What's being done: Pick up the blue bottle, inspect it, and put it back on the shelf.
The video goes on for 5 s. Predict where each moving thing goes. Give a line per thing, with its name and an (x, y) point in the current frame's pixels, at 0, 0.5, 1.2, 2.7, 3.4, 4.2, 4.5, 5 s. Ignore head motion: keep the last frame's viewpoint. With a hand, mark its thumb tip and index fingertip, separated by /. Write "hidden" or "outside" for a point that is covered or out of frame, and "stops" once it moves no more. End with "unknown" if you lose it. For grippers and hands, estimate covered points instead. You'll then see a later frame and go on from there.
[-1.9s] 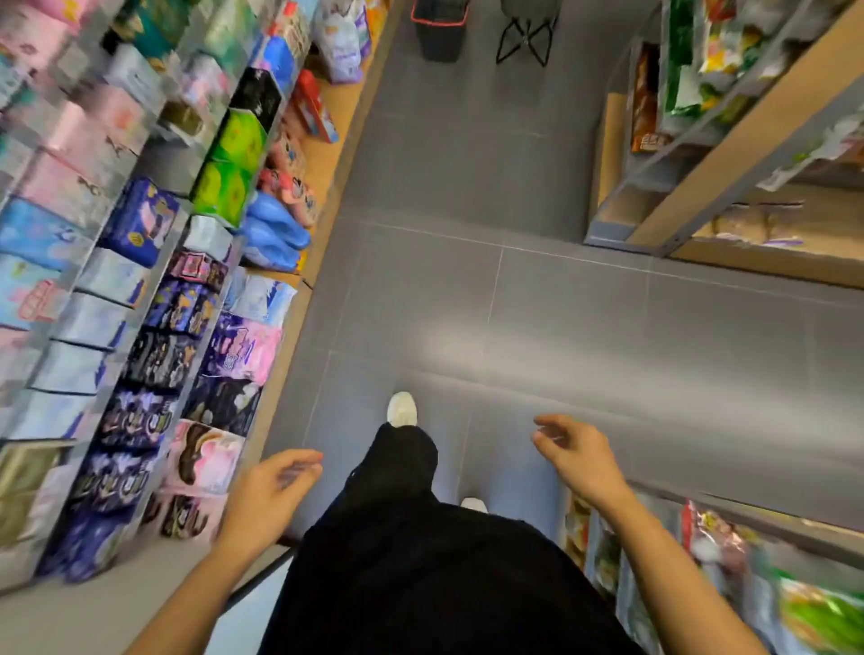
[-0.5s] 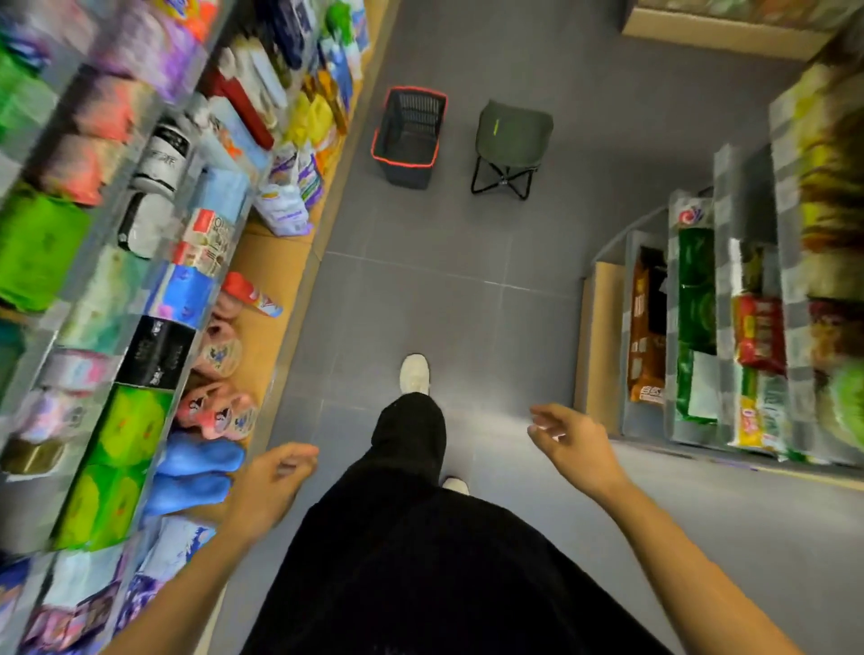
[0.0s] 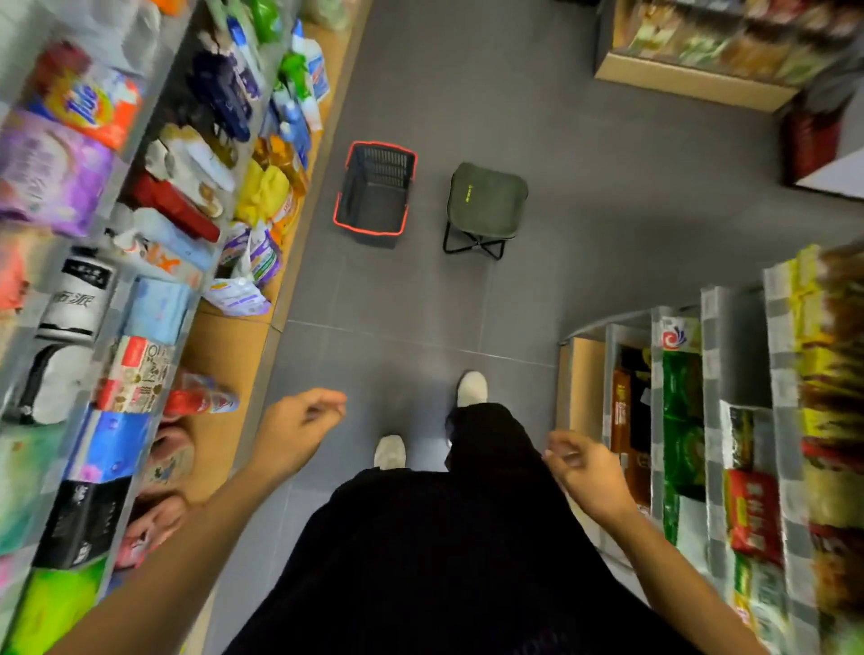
small blue detergent bottle with white cap: hidden (294, 141) (294, 141) (300, 145) (348, 114) (378, 120) (392, 135) (397, 151)
left hand: (340, 417)/(346, 405) (364, 245)/(367, 241) (347, 30)/(350, 23) (329, 156)/(325, 156) (361, 127)/(343, 128) (382, 128)/(383, 129) (383, 150)/(371, 153) (390, 160)/(388, 157)
right hand: (545, 454)/(546, 441) (543, 189)/(538, 184) (484, 1)/outside (301, 140)/(285, 137) (341, 95)/(331, 86) (375, 112)/(365, 122) (395, 132)/(379, 133) (404, 156)/(382, 152)

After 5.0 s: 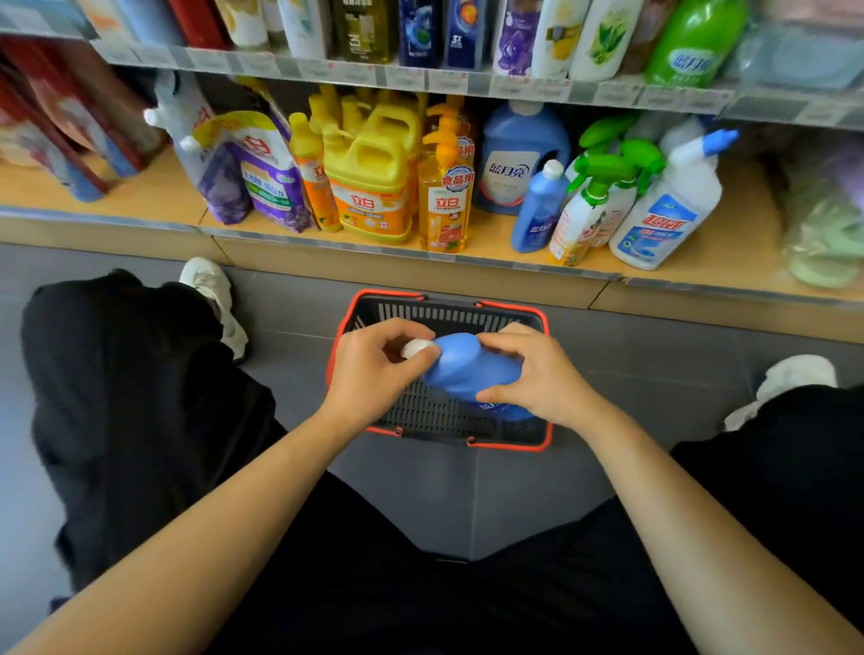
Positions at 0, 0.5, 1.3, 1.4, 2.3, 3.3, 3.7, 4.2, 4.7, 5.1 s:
small blue detergent bottle with white cap: (473, 370) (470, 351) (467, 293) (470, 294) (467, 339) (471, 330) (470, 328) (489, 289) (478, 289) (486, 288)
left hand: (429, 349)/(430, 340) (420, 289)/(435, 254) (446, 201)/(450, 184) (452, 199)/(460, 178) (444, 255)/(452, 249) (442, 238)/(456, 228) (445, 243)/(452, 241) (485, 353)/(478, 294) (455, 300)/(469, 264) (466, 258)/(471, 235)
right hand: (475, 397)/(474, 338) (479, 359)/(473, 304) (450, 298)/(461, 250) (461, 297)/(463, 255) (465, 336)/(454, 309) (471, 317)/(455, 302) (458, 319)/(457, 290) (491, 264)/(485, 283) (484, 317)/(494, 235) (478, 321)/(495, 269)

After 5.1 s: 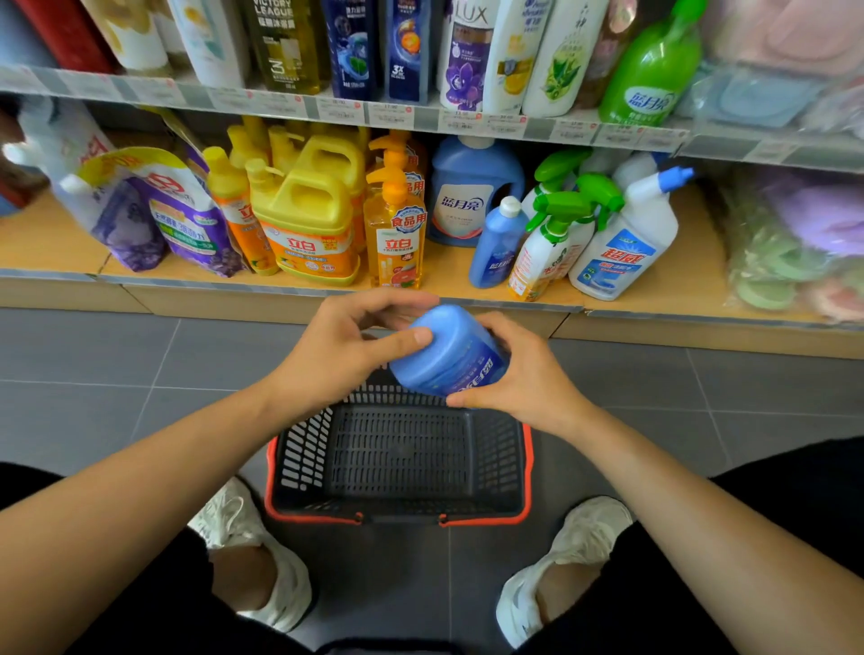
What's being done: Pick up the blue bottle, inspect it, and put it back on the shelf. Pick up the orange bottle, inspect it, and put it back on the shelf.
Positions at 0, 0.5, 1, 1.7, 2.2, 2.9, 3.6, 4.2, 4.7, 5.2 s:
small blue detergent bottle with white cap: (451, 354) (458, 350) (462, 348) (447, 380) (465, 342) (424, 321) (410, 306) (395, 363) (394, 356) (392, 365)
small blue detergent bottle with white cap: (497, 244) (497, 244) (497, 244) (497, 244) (497, 244) (497, 244) (497, 244) (497, 244) (482, 232) (468, 241)
black shopping basket with red rim: (398, 446) (398, 446) (398, 446) (398, 446) (398, 446) (398, 446) (388, 472) (399, 486) stops
left hand: (428, 336)/(431, 303) (431, 358)/(444, 306) (407, 332)/(406, 299) (436, 342)/(427, 298) (442, 375)/(448, 345) (404, 351)/(378, 331) (406, 296)/(396, 265) (403, 362)/(399, 336) (399, 328)/(397, 315) (403, 251)/(391, 204)
right hand: (445, 400)/(460, 333) (438, 389)/(457, 324) (447, 362)/(466, 306) (421, 388)/(437, 328) (478, 327)/(454, 310) (470, 342)/(472, 333) (496, 389)/(466, 381) (495, 366)/(483, 355) (505, 227)/(504, 195) (487, 227)/(490, 213)

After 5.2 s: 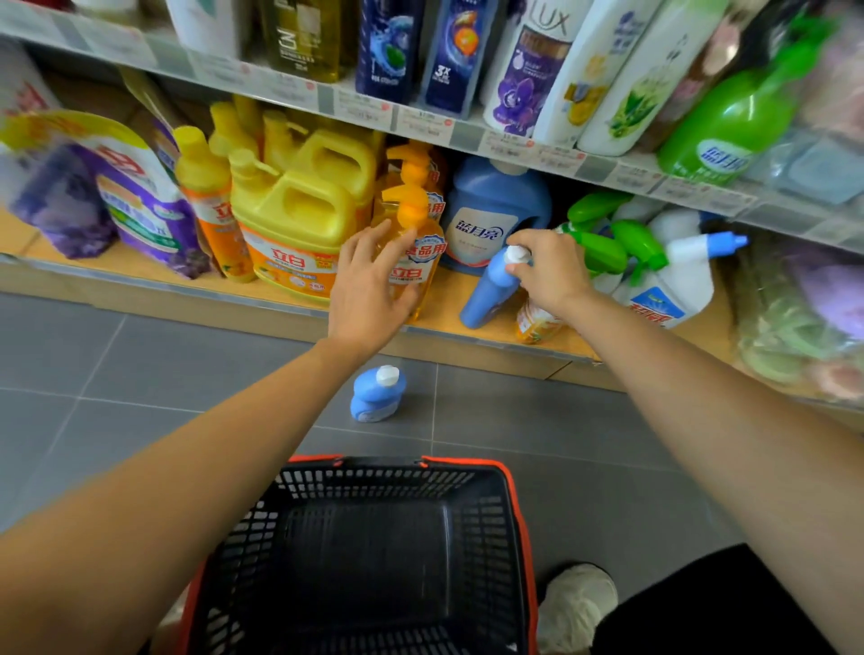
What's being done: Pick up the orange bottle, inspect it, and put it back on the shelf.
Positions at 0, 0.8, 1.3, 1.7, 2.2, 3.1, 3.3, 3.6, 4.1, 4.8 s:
small blue detergent bottle with white cap: (494, 286) (487, 359) (508, 402) (529, 373) (521, 440) (528, 423) (530, 430) (520, 424) (562, 333) (525, 401)
left hand: (413, 284)/(406, 228) (473, 410)/(470, 316) (478, 410)/(485, 370) (488, 408)/(495, 347) (474, 434)/(492, 392) (493, 411)/(507, 375) (495, 419)/(509, 381) (494, 408)/(502, 374) (459, 374)/(466, 295) (502, 387)/(532, 315)
right hand: (512, 268)/(516, 251) (528, 301)/(524, 266) (562, 299)/(555, 285) (562, 291)/(572, 312) (576, 318)/(573, 325) (580, 327)/(593, 279) (579, 339)/(583, 289) (578, 352)/(590, 296) (615, 317)/(643, 277) (492, 402)/(510, 325)

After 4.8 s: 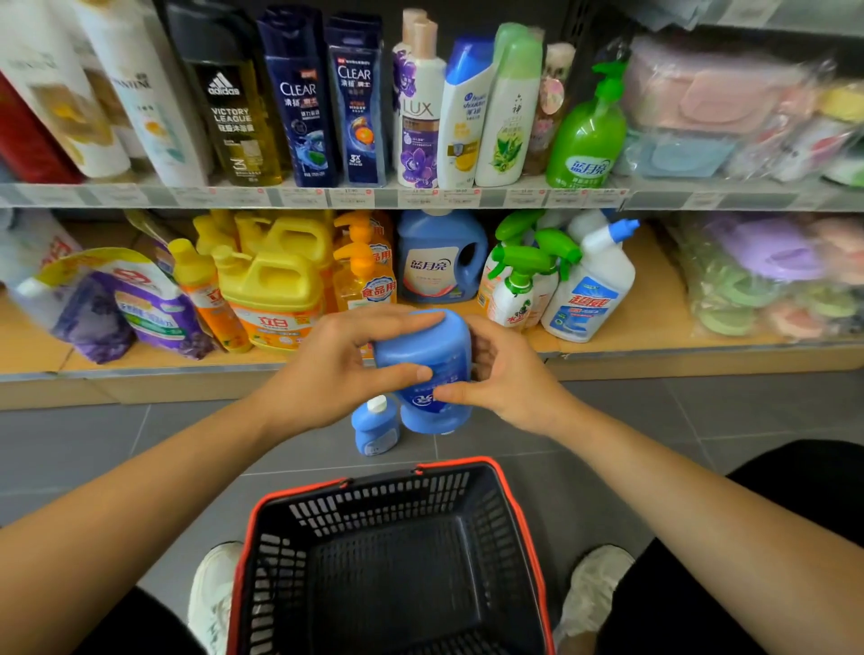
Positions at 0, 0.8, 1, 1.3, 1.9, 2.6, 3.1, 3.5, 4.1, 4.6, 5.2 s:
small blue detergent bottle with white cap: (429, 370) (432, 357) (440, 351) (457, 340) (425, 329) (421, 317) (440, 322) (434, 317) (424, 324) (449, 349) (441, 393)
left hand: (424, 369)/(437, 313) (405, 324)/(422, 298) (400, 323)/(407, 279) (430, 376)/(415, 327) (408, 344)/(422, 315) (398, 307)/(388, 303) (395, 317)/(409, 287) (412, 332)/(402, 285) (406, 333)/(389, 295) (409, 399)/(412, 372) (362, 282)/(342, 240)
right hand: (436, 389)/(437, 328) (428, 376)/(444, 317) (432, 365)/(449, 311) (453, 334)/(466, 301) (468, 319)/(455, 298) (456, 346)/(461, 289) (437, 355)/(442, 308) (464, 323)/(437, 300) (436, 390)/(443, 295) (478, 337)/(490, 288) (447, 410)/(438, 383)

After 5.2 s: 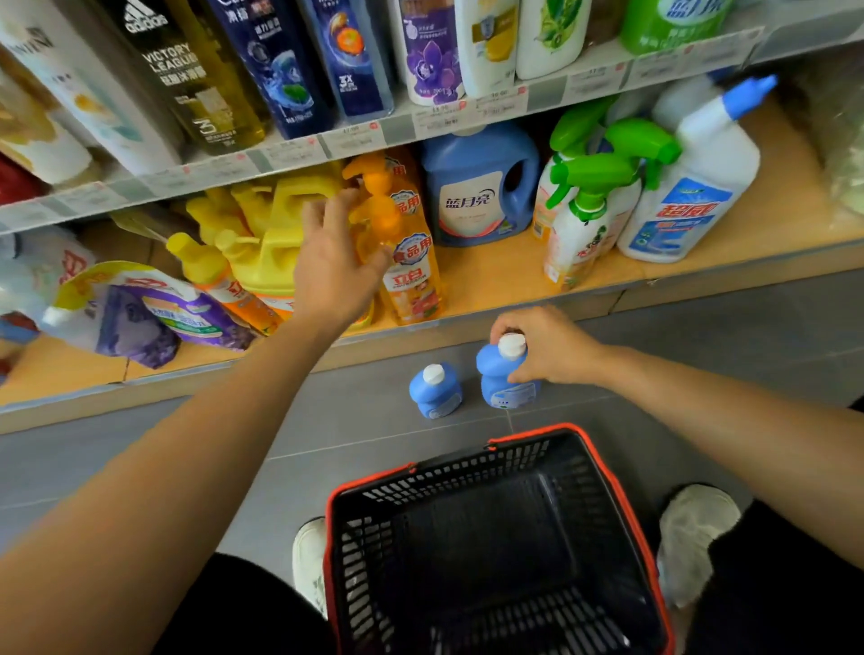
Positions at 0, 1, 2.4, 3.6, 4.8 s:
small blue detergent bottle with white cap: (508, 374) (527, 411) stops
orange pump bottle of dish soap: (402, 263) (393, 248) (445, 397) (423, 428) (465, 292)
left hand: (389, 247)/(355, 197) (402, 177)/(380, 169) (371, 283)/(378, 213) (313, 239)/(324, 184) (475, 402)/(442, 330)
right hand: (515, 380)/(500, 350) (445, 327)/(456, 237) (486, 419)/(454, 342) (478, 422)/(438, 356) (488, 322)/(474, 283)

